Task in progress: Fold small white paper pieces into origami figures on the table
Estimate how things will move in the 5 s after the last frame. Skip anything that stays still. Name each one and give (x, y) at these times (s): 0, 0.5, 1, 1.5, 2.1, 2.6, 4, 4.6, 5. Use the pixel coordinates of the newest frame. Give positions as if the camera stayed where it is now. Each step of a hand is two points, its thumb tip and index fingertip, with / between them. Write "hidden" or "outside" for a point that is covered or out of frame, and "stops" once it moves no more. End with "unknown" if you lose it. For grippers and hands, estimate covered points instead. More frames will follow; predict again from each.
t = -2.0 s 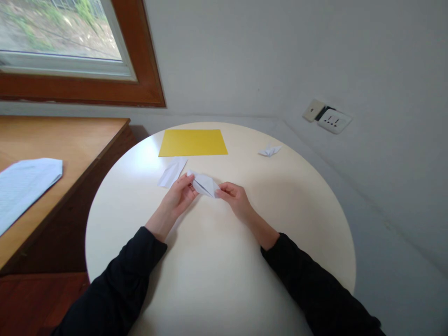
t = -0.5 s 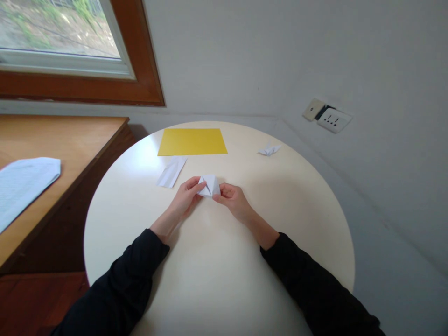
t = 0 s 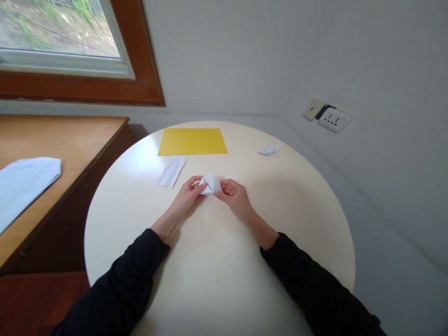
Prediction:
left hand: (210, 183)/(207, 180) (212, 186)/(205, 187) (214, 187)/(205, 183) (211, 185)/(213, 182) (213, 184)/(211, 182) (211, 183)/(208, 184) (206, 189)/(211, 184) (200, 184)/(199, 181) (199, 186)/(202, 184)
right hand: (212, 193)/(216, 187) (219, 184)/(220, 180) (219, 184)/(220, 185) (222, 181)/(224, 186) (220, 182)/(222, 191) (217, 185)/(222, 196) (223, 188)/(213, 186) (217, 195)/(200, 185) (220, 190)/(214, 188)

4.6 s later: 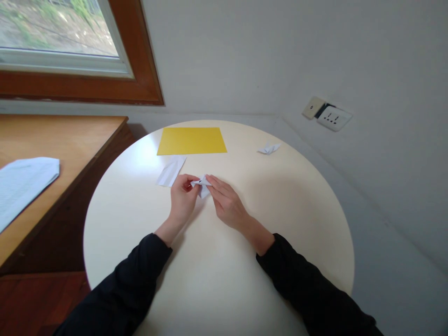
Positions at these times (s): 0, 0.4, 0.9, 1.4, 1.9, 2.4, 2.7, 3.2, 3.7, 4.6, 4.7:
white origami paper square: (203, 186) (206, 186) (207, 188) (212, 185) (213, 183) (213, 183) (212, 185) (210, 184) (209, 190) (202, 189) (202, 189)
left hand: (199, 184)/(198, 181) (198, 185)/(201, 184) (199, 186)/(205, 186) (208, 186)/(207, 179) (213, 187)/(207, 176) (214, 189)/(209, 180) (212, 188)/(207, 180) (206, 185)/(203, 179) (211, 192)/(208, 183) (192, 180)/(190, 174) (193, 180)/(192, 174)
right hand: (216, 194)/(199, 184) (219, 189)/(213, 187) (211, 188)/(207, 180) (215, 186)/(215, 175) (218, 185)/(217, 178) (217, 186)/(217, 179) (216, 187)/(215, 180) (216, 187)/(215, 177) (216, 189)/(214, 184) (217, 195)/(210, 193) (215, 194)/(209, 190)

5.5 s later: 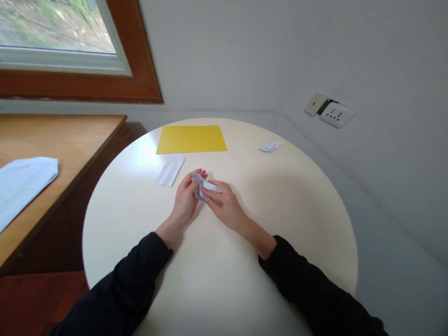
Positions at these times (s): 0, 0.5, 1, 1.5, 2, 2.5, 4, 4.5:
white origami paper square: (204, 189) (205, 194) (210, 193) (211, 194) (209, 196) (212, 197) (212, 201) (213, 201)
left hand: (201, 179)/(200, 172) (205, 185)/(204, 174) (207, 187)/(207, 184) (206, 183)/(208, 180) (204, 181)/(204, 191) (206, 183)/(201, 196) (214, 186)/(212, 194) (211, 187)/(213, 188)
right hand: (206, 197)/(199, 191) (212, 194)/(200, 187) (213, 193)/(206, 184) (212, 191)/(211, 187) (212, 192)/(207, 189) (216, 190)/(212, 189) (215, 193)/(217, 185) (215, 195)/(213, 186)

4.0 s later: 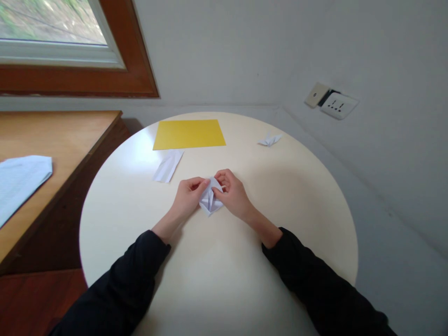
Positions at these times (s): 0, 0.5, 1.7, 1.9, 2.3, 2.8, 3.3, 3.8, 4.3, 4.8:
left hand: (212, 181)/(211, 189) (210, 183)/(211, 183) (207, 189)/(208, 185) (206, 190)/(209, 183) (202, 186)/(208, 180) (207, 185)/(211, 180) (209, 184)/(213, 181) (204, 185)/(210, 180) (206, 186)/(210, 179) (217, 193)/(215, 177)
right hand: (213, 188)/(215, 180) (213, 190)/(212, 181) (214, 185)/(211, 181) (214, 186)/(212, 179) (206, 192)/(211, 179) (214, 187)/(212, 182) (213, 186)/(212, 184) (215, 199)/(203, 186) (211, 198)/(206, 184) (211, 196)/(211, 180)

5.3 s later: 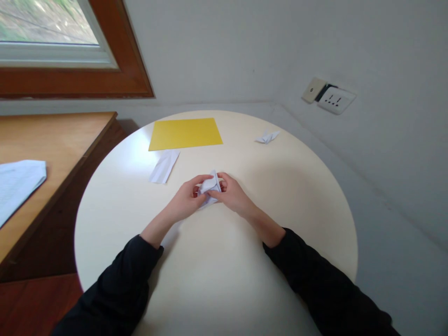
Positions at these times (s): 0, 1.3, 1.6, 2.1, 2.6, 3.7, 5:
white origami paper square: (210, 189) (212, 188) (209, 189) (208, 185) (208, 180) (205, 173) (210, 182)
left hand: (209, 196)/(214, 180) (211, 192)/(200, 170) (200, 192)/(202, 177) (200, 183)/(201, 182) (194, 179)/(195, 176) (188, 175)/(186, 170) (187, 177)/(189, 173)
right hand: (209, 193)/(210, 180) (216, 182)/(215, 175) (217, 179)/(216, 175) (219, 175)/(219, 175) (222, 173)/(221, 173) (229, 170)/(236, 160) (239, 187)/(235, 189)

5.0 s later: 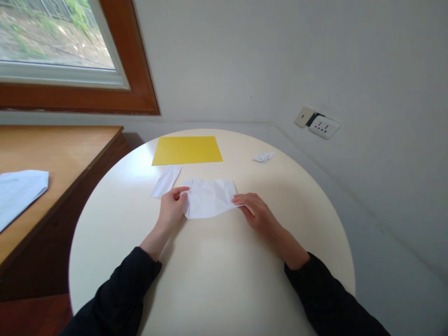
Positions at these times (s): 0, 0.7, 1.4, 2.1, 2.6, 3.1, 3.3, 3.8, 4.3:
white origami paper square: (211, 199) (217, 205) (221, 199) (221, 200) (221, 200) (221, 204) stops
left hand: (189, 194)/(190, 189) (195, 209)/(203, 204) (209, 218)/(216, 204) (209, 219)/(218, 204) stops
right hand: (239, 205)/(234, 207) (238, 210)/(230, 211) (216, 220)/(210, 198) (211, 217)/(219, 199) (218, 213)/(225, 198) (235, 204)/(239, 191) (239, 201)/(242, 188) (240, 198)/(234, 191) (239, 197)/(237, 186)

